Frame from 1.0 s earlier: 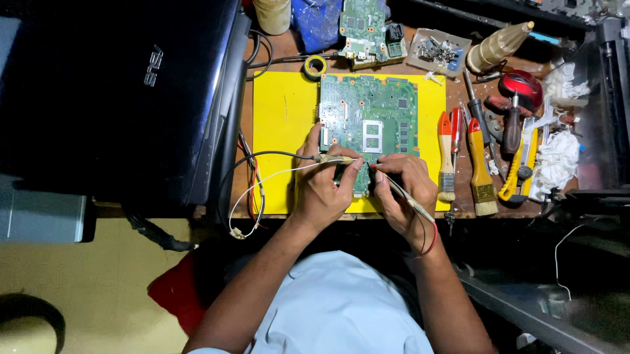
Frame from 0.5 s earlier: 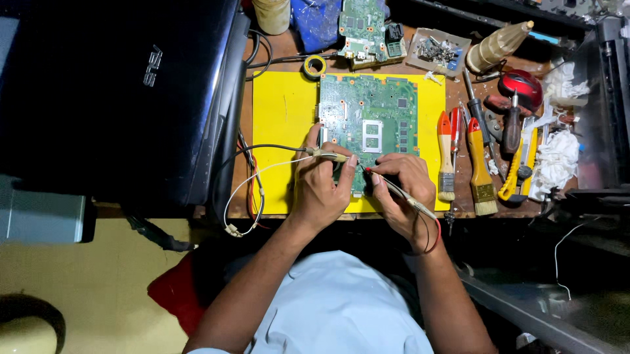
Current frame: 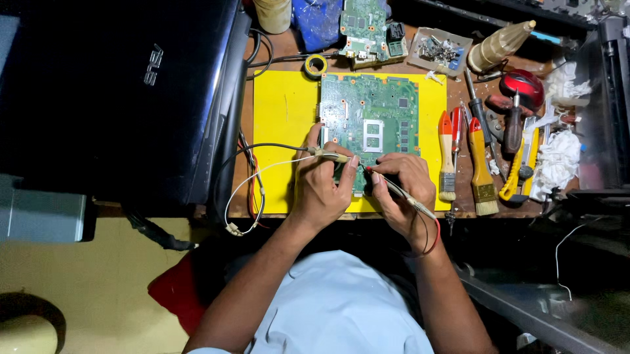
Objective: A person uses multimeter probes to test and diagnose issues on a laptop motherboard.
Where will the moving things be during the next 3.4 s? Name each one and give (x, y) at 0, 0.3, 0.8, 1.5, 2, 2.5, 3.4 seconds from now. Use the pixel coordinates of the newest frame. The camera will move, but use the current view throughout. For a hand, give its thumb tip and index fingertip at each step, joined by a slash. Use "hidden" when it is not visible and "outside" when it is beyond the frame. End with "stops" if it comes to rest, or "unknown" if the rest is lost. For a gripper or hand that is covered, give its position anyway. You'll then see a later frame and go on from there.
multimeter probe wrapped in beige tape with black lead: (331, 155) (330, 154) (331, 155) (331, 156) (332, 156) (323, 154) (317, 171)
red-tipped multimeter probe with red lead: (402, 193) (402, 193) (402, 193) (406, 195) (406, 195) (415, 190) (399, 211)
left hand: (354, 159)/(349, 161) (354, 158)/(350, 161) (354, 159)/(350, 162) (353, 162)/(347, 164) (354, 163)/(350, 166) (346, 153)/(343, 159) (348, 159)/(349, 131)
right hand: (376, 173)/(376, 169) (375, 173)/(375, 170) (376, 172)/(375, 169) (378, 176)/(378, 176) (377, 177)/(377, 177) (390, 168)/(389, 165) (387, 193)/(394, 165)

